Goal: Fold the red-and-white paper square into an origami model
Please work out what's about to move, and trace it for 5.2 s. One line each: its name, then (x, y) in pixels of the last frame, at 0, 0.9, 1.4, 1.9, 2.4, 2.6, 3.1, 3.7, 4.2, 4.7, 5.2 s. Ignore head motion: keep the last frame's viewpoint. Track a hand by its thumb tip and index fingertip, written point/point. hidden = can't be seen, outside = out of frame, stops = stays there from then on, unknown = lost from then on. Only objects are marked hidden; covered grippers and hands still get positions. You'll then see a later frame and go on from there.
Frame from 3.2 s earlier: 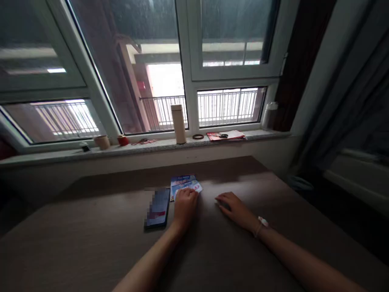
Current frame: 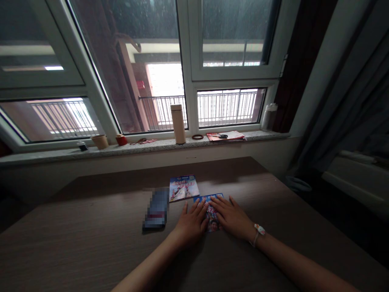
colorful printed paper square: (211, 213) (211, 213) (212, 213) (211, 209) (211, 205) (212, 203) (211, 203) (210, 204) (209, 208) stops
left hand: (209, 220)/(210, 206) (206, 220)/(209, 215) (208, 235)/(208, 213) (207, 224)/(208, 214) (206, 216)/(207, 208) (202, 212)/(205, 201) (199, 209)/(203, 200) (199, 210)/(204, 208) (200, 212)/(204, 207) stops
right hand: (217, 214)/(208, 203) (218, 215)/(213, 206) (221, 231)/(214, 206) (221, 228)/(215, 207) (226, 215)/(218, 206) (224, 211)/(218, 201) (225, 204)/(218, 194) (223, 207)/(216, 204) stops

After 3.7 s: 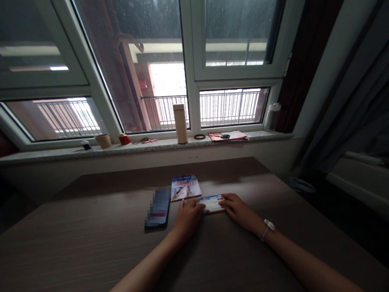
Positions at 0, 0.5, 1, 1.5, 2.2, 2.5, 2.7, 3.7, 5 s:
colorful printed paper square: (212, 204) (211, 208) (211, 208) (212, 208) (212, 208) (212, 208) (212, 208) (211, 209) (219, 212)
left hand: (201, 210)/(206, 208) (202, 211)/(206, 207) (202, 210)/(206, 205) (201, 211)/(206, 205) (202, 211)/(208, 204) (202, 210)/(208, 203) (202, 210)/(207, 204) (202, 207)/(207, 203) (210, 219)/(213, 214)

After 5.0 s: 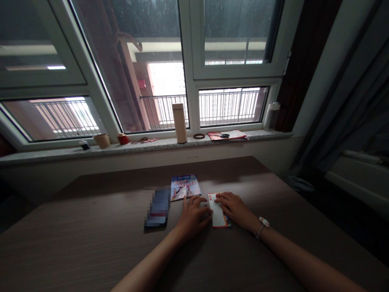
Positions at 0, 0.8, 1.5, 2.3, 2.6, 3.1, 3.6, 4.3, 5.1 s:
left hand: (210, 218)/(212, 213) (211, 212)/(214, 204) (210, 212)/(214, 202) (210, 212)/(213, 202) (210, 212)/(213, 203) (210, 212)/(212, 203) (211, 212)/(212, 199) (211, 212)/(211, 199) (209, 208)/(210, 195)
right hand: (221, 205)/(214, 201) (221, 204)/(214, 199) (222, 204)/(214, 198) (220, 204)/(214, 198) (220, 204)/(214, 198) (221, 204)/(214, 199) (221, 203)/(216, 197) (224, 210)/(216, 199) (225, 216)/(216, 201)

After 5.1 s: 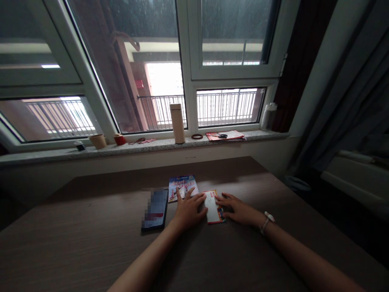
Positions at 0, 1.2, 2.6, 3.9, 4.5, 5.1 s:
left hand: (207, 209)/(208, 196) (211, 216)/(208, 203) stops
right hand: (223, 217)/(214, 202) (225, 227)/(218, 209) (220, 199)/(215, 195) (219, 206)/(215, 198) (224, 224)/(217, 198) (225, 225)/(218, 197)

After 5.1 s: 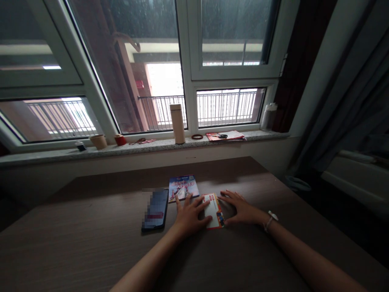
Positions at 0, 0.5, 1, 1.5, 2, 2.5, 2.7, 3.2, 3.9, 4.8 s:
right hand: (225, 225)/(218, 198) (222, 208)/(220, 208) (221, 199)/(218, 197) (221, 198)/(216, 193) (220, 200)/(215, 194) (219, 206)/(217, 195) (220, 212)/(217, 197) (225, 227)/(217, 197) (222, 209)/(220, 209) (221, 200)/(217, 195)

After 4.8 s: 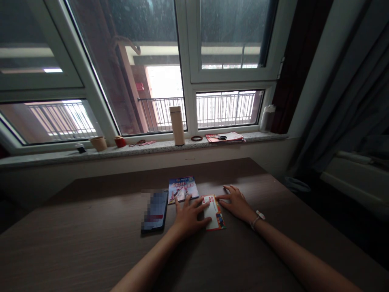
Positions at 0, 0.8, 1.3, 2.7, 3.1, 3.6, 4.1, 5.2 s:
right hand: (220, 201)/(217, 197) (220, 200)/(216, 192) (218, 204)/(216, 199) (221, 212)/(218, 200) (221, 209)/(220, 209) (220, 202)/(217, 197) (218, 202)/(216, 193) (220, 206)/(214, 205)

